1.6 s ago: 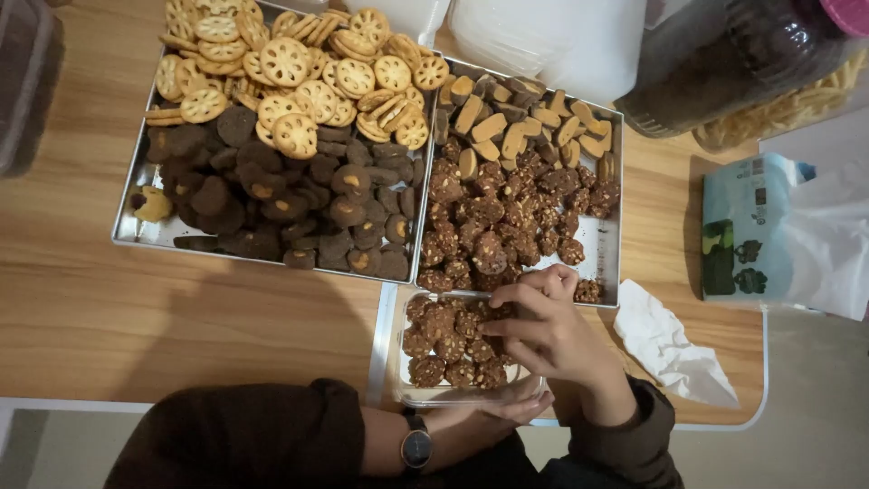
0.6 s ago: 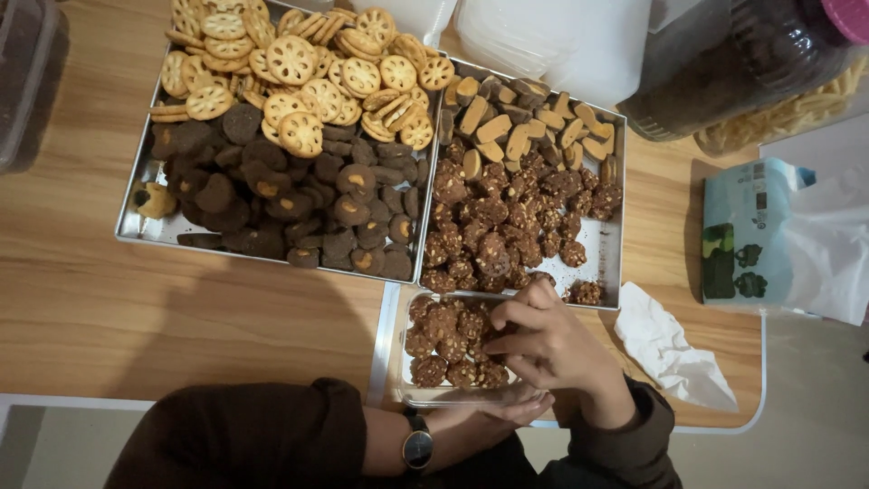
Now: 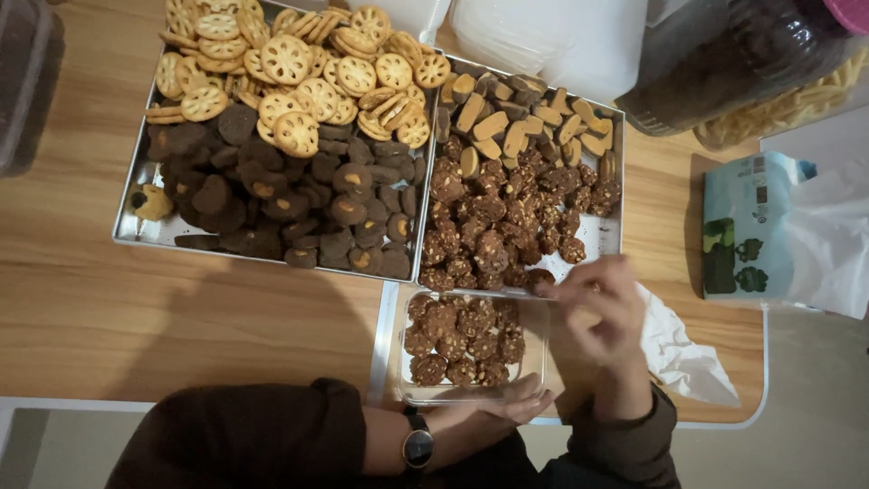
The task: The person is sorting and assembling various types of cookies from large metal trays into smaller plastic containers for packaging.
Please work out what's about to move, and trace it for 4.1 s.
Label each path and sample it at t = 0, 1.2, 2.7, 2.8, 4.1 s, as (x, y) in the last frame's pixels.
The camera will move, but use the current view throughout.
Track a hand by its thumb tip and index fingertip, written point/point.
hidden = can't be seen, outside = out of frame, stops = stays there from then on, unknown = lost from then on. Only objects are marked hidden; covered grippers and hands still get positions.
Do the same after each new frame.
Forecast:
chocolate nut cluster cookie: hidden (510, 273) (506, 320) stops
left hand: (497, 411)/(542, 403) (502, 391)/(546, 402) (502, 385)/(542, 396) (507, 377)/(544, 397) (501, 408)/(548, 398)
right hand: (565, 295)/(547, 293) (499, 274)/(511, 262) (513, 330)/(508, 316) (512, 331)/(507, 318) (512, 339)/(511, 322)

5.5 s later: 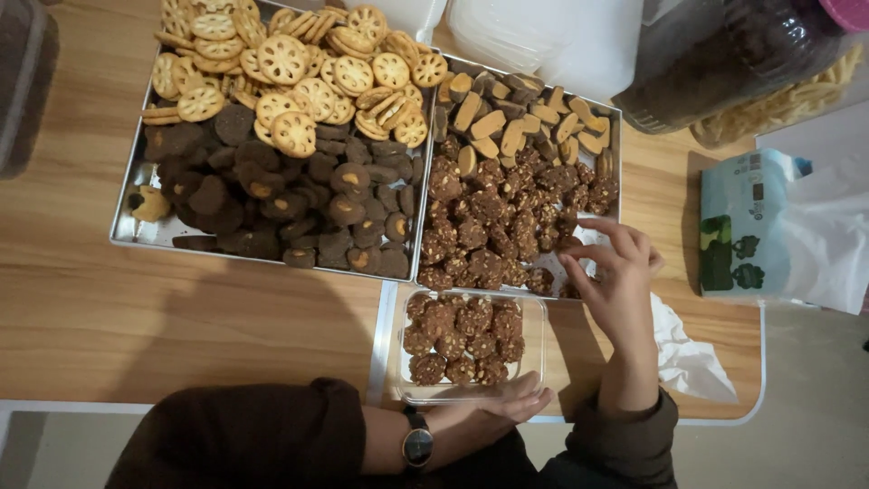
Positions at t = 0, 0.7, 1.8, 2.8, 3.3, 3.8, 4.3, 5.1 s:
chocolate nut cluster cookie: (569, 247) (569, 247) (578, 244) (462, 328) (461, 329) hidden hidden hidden
left hand: (492, 392)/(537, 400) (491, 397)/(534, 394) (497, 388)/(538, 395) (503, 437)/(518, 432) (510, 414)/(518, 408) (512, 377)/(540, 382) (518, 409)/(532, 389) (505, 408)/(538, 397)
right hand: (559, 257)/(563, 259) (591, 251)/(592, 248) (568, 253)/(583, 239) (452, 362)/(444, 345) (456, 363)/(449, 347) (491, 343)/(481, 330) (463, 366)/(455, 357) (460, 374)/(450, 356)

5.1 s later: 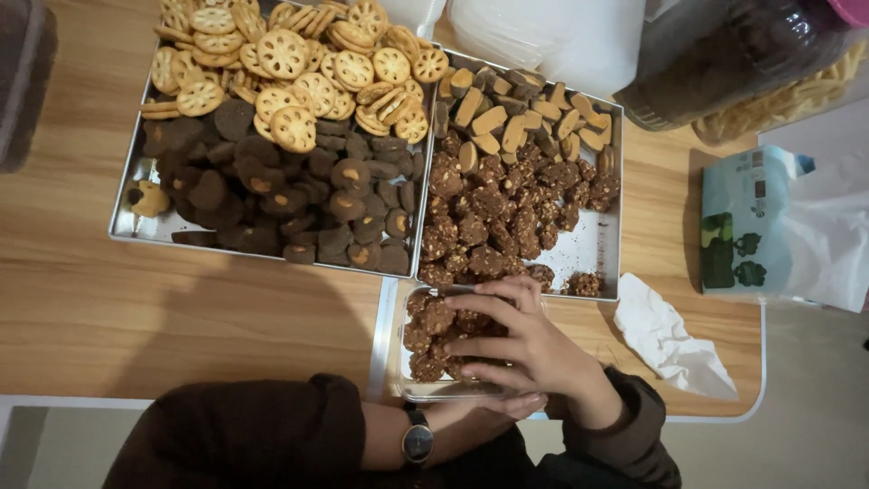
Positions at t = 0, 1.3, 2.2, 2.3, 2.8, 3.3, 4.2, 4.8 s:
crumpled white tissue: (669, 342) (669, 342) (669, 342) (669, 342) (669, 342) (656, 327) (704, 347) (692, 339)
chocolate nut cluster cookie: (547, 236) (547, 236) (561, 247) (564, 253) (489, 330) hidden hidden hidden
left hand: (505, 405)/(538, 393) (499, 410)/(532, 394) (505, 397)/(538, 389) (493, 383)/(537, 379) (487, 406)/(528, 399) (510, 395)/(536, 393) (573, 369)/(603, 345) (487, 7)/(487, 26)
right hand: (461, 370)/(450, 352) (558, 226)/(556, 209) (553, 258)/(565, 236) (558, 263)/(571, 245) (489, 383)/(493, 355) (635, 326)/(665, 295) (672, 321)/(707, 296) (669, 321)/(691, 293)

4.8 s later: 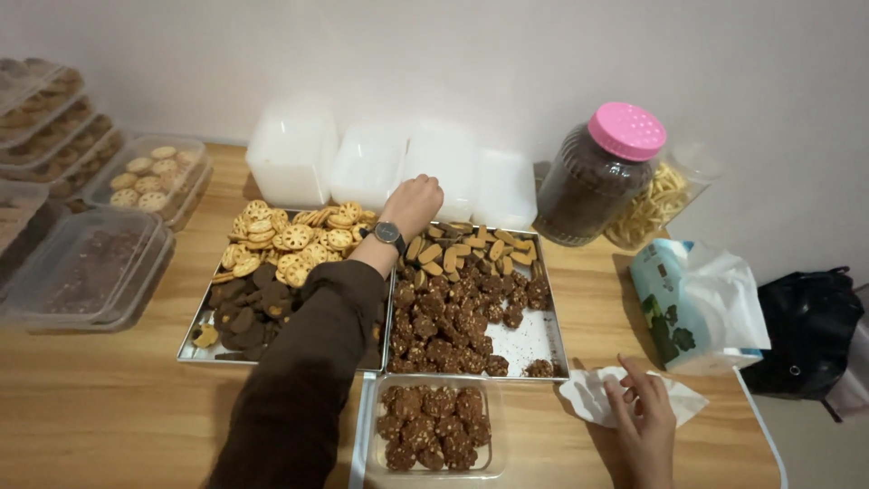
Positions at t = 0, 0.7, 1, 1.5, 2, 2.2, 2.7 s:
clear plastic container of chocolate nut cookies: (436, 428) (436, 428) (436, 428) (444, 437) (439, 436) (440, 435) (434, 447)
clear plastic lid: hidden (493, 273) (467, 436) (444, 430) (439, 431) (439, 430) (433, 442)
left hand: (424, 197)/(427, 206) (453, 287)/(454, 292) (403, 486)/(424, 471) (362, 426)/(384, 423) (377, 435)/(378, 398) (375, 442)/(370, 398) (372, 452)/(373, 413)
right hand: (611, 388)/(621, 360) (620, 393)/(626, 374) (589, 439)/(570, 386) (514, 452)/(506, 415) (511, 450)/(503, 407) (515, 447)/(508, 402) (504, 459)/(497, 405)

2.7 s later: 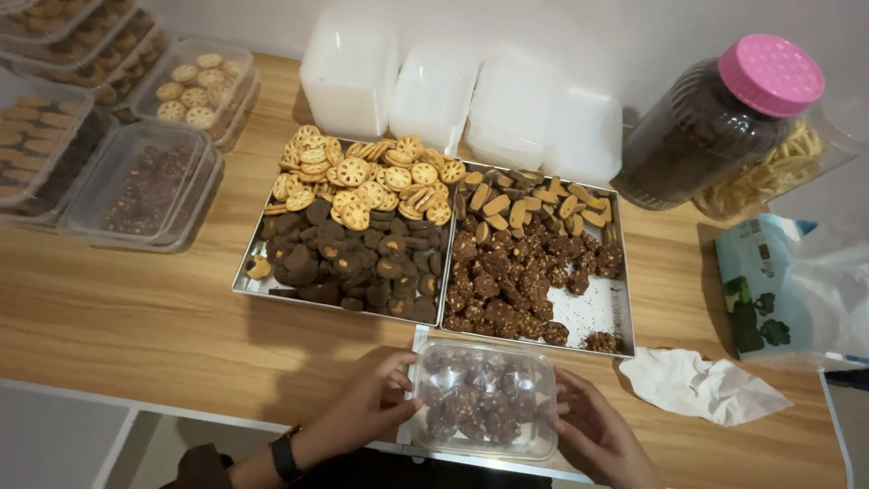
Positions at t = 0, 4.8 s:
clear plastic container of chocolate nut cookies: (483, 402) (108, 178)
clear plastic lid: (483, 398) (102, 170)
left hand: (422, 401)/(422, 361) (154, 218)/(34, 198)

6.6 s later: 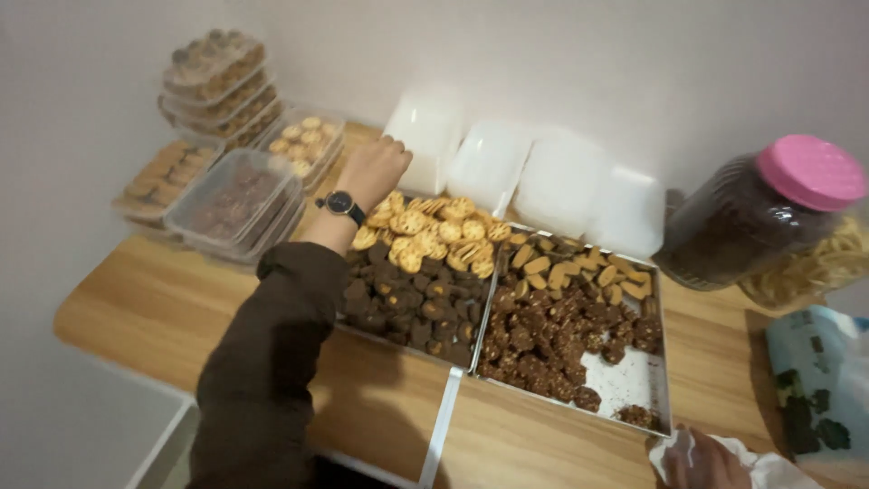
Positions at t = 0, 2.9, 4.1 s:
crumpled white tissue: (726, 462) (528, 418) (687, 464)
empty clear plastic container: hidden (520, 425) (459, 418)
left hand: (392, 166)/(398, 168) (521, 468)/(518, 423) (423, 488)/(386, 394)
right hand: (667, 457)/(678, 431) (531, 434)/(529, 451) (674, 486)/(713, 445)

